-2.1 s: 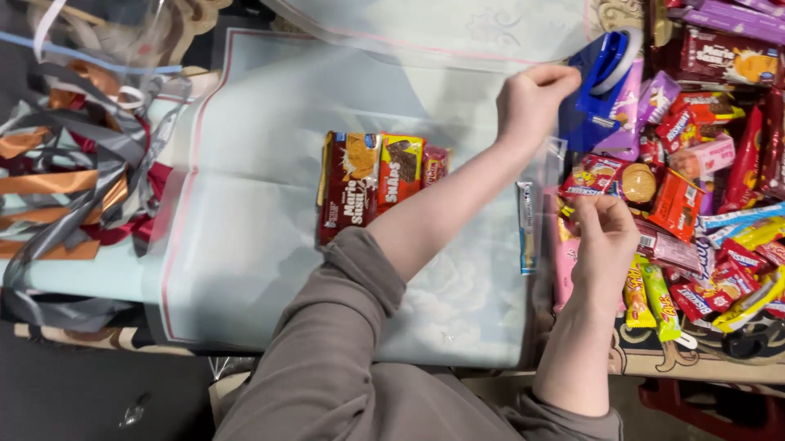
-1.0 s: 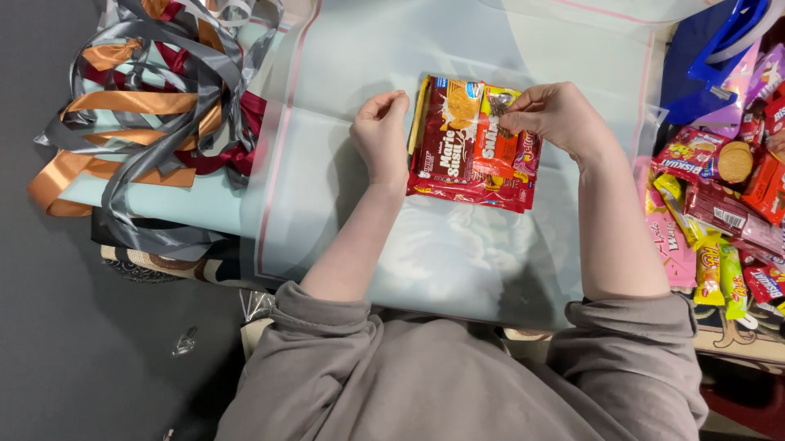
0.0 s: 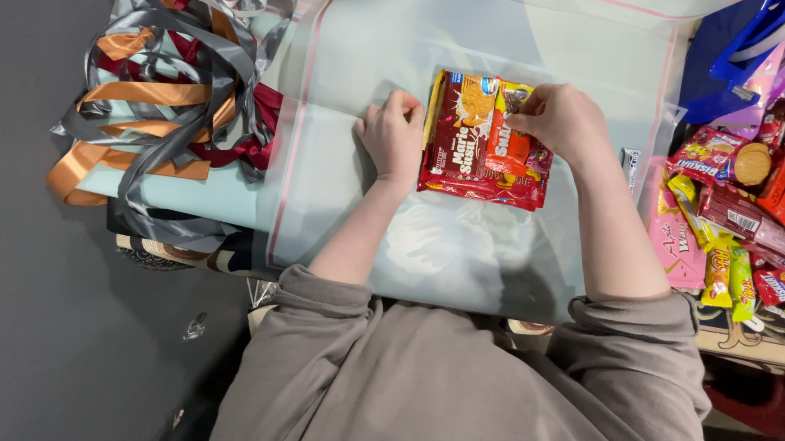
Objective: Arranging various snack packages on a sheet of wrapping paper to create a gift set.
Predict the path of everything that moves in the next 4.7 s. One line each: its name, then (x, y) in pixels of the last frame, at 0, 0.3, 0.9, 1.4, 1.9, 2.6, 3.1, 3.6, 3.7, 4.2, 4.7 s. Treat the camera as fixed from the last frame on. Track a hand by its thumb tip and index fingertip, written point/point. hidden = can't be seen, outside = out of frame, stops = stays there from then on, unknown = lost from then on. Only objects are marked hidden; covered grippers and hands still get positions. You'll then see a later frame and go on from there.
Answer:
blue and white wafer roll stick: (630, 169) (630, 169) (630, 169) (618, 181) (584, 161) (499, 126) (496, 126) stops
strip of clear tape: (464, 114) (469, 108) (482, 113) hidden hidden hidden hidden hidden hidden hidden hidden
left hand: (415, 109)/(414, 114) (414, 107)/(422, 98) (478, 149)/(450, 101) (475, 168)/(454, 114) (473, 172)/(456, 117) (477, 172)/(456, 120) (479, 171)/(456, 118) (473, 168)/(461, 117) (474, 168)/(465, 120) stops
right hand: (511, 123)/(527, 121) (514, 121)/(529, 121) (535, 140)/(520, 122) (620, 202)/(628, 192) (578, 170)/(592, 158) (491, 132)/(505, 122) (494, 135)/(501, 122) (504, 126)/(507, 118) (503, 123)/(509, 112) (499, 124)/(500, 125) (533, 123)/(530, 118)

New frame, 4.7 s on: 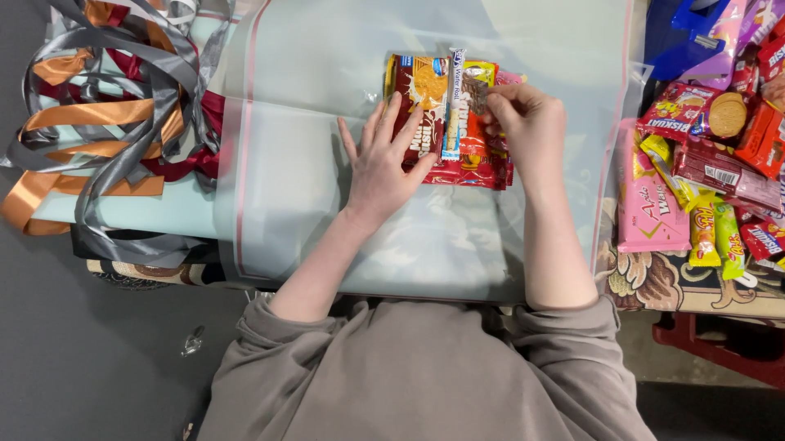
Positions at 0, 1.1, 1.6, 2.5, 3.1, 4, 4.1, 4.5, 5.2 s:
blue and white wafer roll stick: (454, 104) (492, 171) (480, 161) (497, 108) (464, 112) (454, 117) stops
left hand: (435, 156)/(421, 111) (412, 156)/(417, 140) (413, 158)/(418, 140) (440, 151)/(441, 142) (443, 156)/(443, 144) (455, 114)/(461, 91) (454, 116)/(461, 91) (456, 119)/(463, 90) (458, 126)/(458, 94)
right hand: (493, 100)/(490, 95) (516, 176)/(506, 168) (489, 168)/(495, 153) (499, 138)/(508, 129) (460, 152)/(469, 117) (455, 147)/(463, 114) (454, 160)/(459, 154) (455, 175)/(461, 173) (648, 166)/(648, 158)

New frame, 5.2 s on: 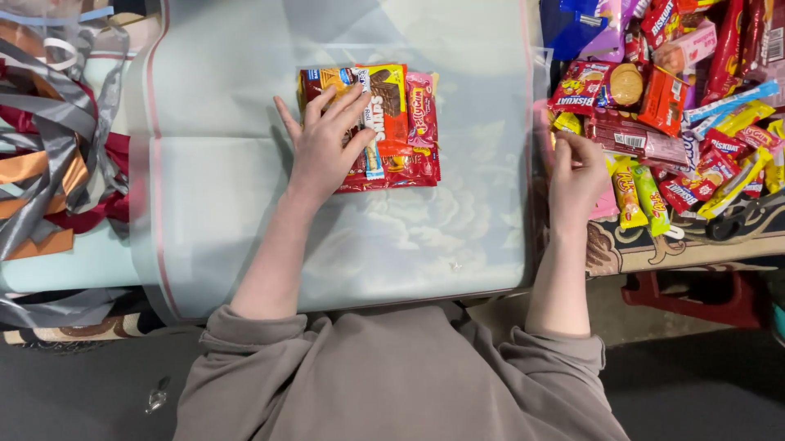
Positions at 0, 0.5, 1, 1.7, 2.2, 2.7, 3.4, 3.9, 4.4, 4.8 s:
orange snack packet: (662, 100) (662, 100) (662, 100) (679, 107) hidden hidden (644, 91) (634, 83) stops
brown and gold Monde packet: hidden hidden hidden hidden (650, 99) (680, 68) (665, 111) stops
right hand: (561, 142)/(560, 135) (630, 128)/(630, 119) (699, 135)/(693, 134) (662, 115)/(689, 116) (676, 116)/(672, 103) (690, 99)/(687, 96) (616, 120)/(629, 105) (702, 131)/(720, 126) (762, 136)/(784, 144) (763, 151)/(774, 155)

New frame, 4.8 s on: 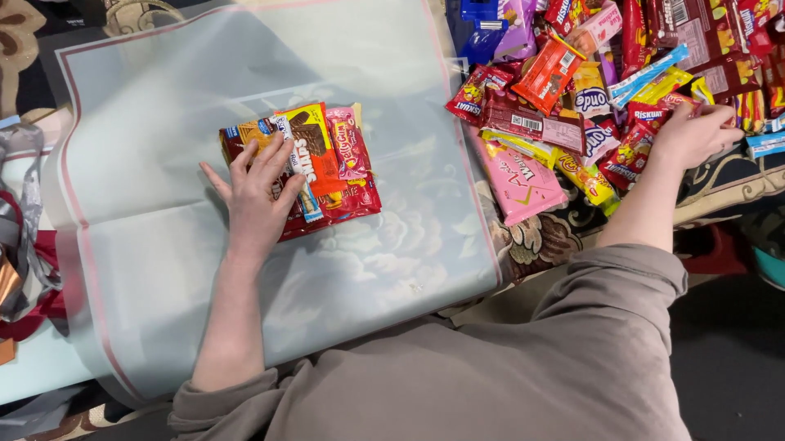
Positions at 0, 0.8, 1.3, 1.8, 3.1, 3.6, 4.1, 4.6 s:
blue and white wafer roll stick: (298, 168) (296, 171) (298, 169) (293, 171) (285, 175) stops
red and yellow JellyGum packet: (662, 86) (655, 89) (707, 62) (611, 98) (322, 182) (321, 181) (337, 209) (316, 212)
pink JellyGum packet: (681, 103) (588, 84) stops
left hand: (300, 178)/(292, 144) (300, 180)/(291, 146) (301, 178)/(292, 144) (298, 180)/(290, 145) (300, 179)/(287, 143) (299, 180)/(286, 143) (302, 186)/(285, 143) (302, 197)/(285, 146)
right hand: (694, 110)/(704, 113) (701, 60)/(679, 59) (685, 84)/(698, 87) (627, 83)/(640, 84) (340, 183)/(344, 161) (338, 183)/(344, 161) (360, 190)/(343, 185) (350, 201)/(346, 182)

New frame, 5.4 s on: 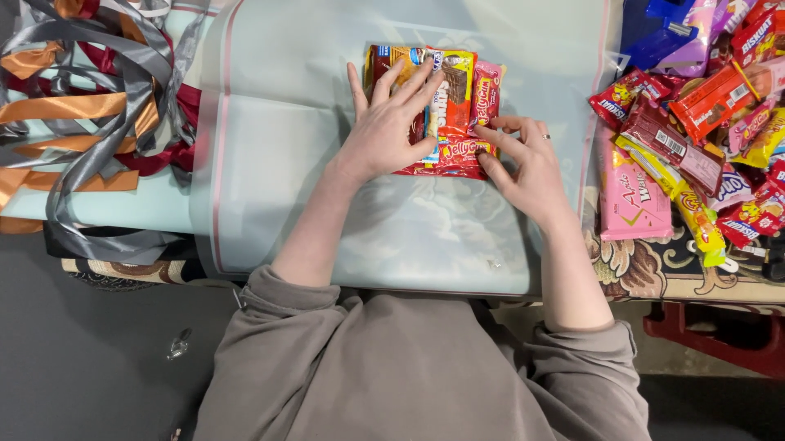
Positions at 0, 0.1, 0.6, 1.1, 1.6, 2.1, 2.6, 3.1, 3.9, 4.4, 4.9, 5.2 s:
strip of clear tape: hidden hidden hidden hidden (656, 86) (661, 81) (644, 95) (651, 41) (480, 107) (477, 106) (472, 110) (471, 110)
left hand: (432, 137)/(440, 73) (431, 136)/(439, 74) (430, 146)/(442, 106) (511, 128)/(526, 128) (650, 56)/(650, 56) (681, 36)/(662, 50) (646, 51)/(648, 56) outside (481, 50)/(483, 58) (479, 53)/(482, 59) (475, 58)/(477, 67) (479, 63)/(475, 72)
right hand: (483, 154)/(478, 130) (487, 152)/(483, 127) (703, 32)/(695, 27) (700, 8)/(713, 27) (658, 115)/(660, 133) (644, 128)/(644, 143) (639, 131)/(640, 141) (624, 112)/(631, 125) (479, 161)/(486, 166) (475, 159)/(482, 166) (469, 161)/(475, 168) (466, 162)/(470, 169)

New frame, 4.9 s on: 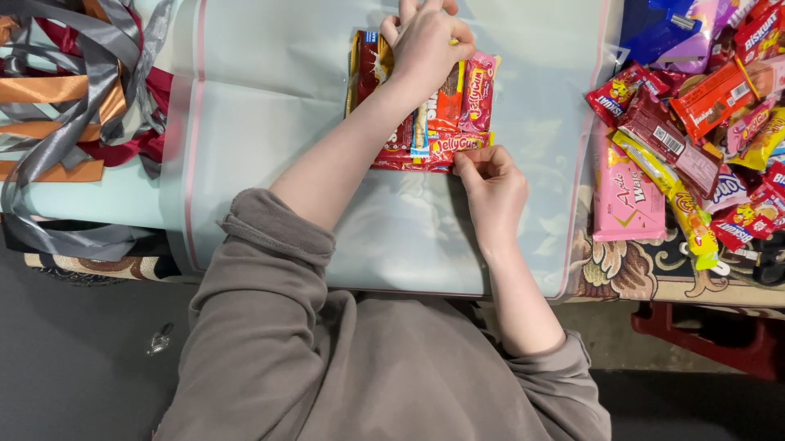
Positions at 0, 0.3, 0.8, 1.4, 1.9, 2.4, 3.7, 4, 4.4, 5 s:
strip of clear tape: hidden hidden hidden hidden hidden hidden (659, 70) (651, 76) (667, 43) (431, 9)
left hand: (469, 46)/(472, 56) (473, 52)/(469, 62) (472, 55)/(470, 44) (477, 53)/(471, 51) (475, 45)/(471, 58) (530, 4)/(527, 32) (670, 34)/(667, 35) (646, 38)/(645, 43) outside outside
right hand: (460, 156)/(466, 163) (457, 158)/(461, 165) (453, 171)/(467, 168) (452, 176)/(479, 174) (450, 182)/(471, 183) (711, 9)/(706, 8) (649, 99)/(639, 103) (642, 100)/(635, 104) (658, 86)/(664, 92) (471, 36)/(482, 18)

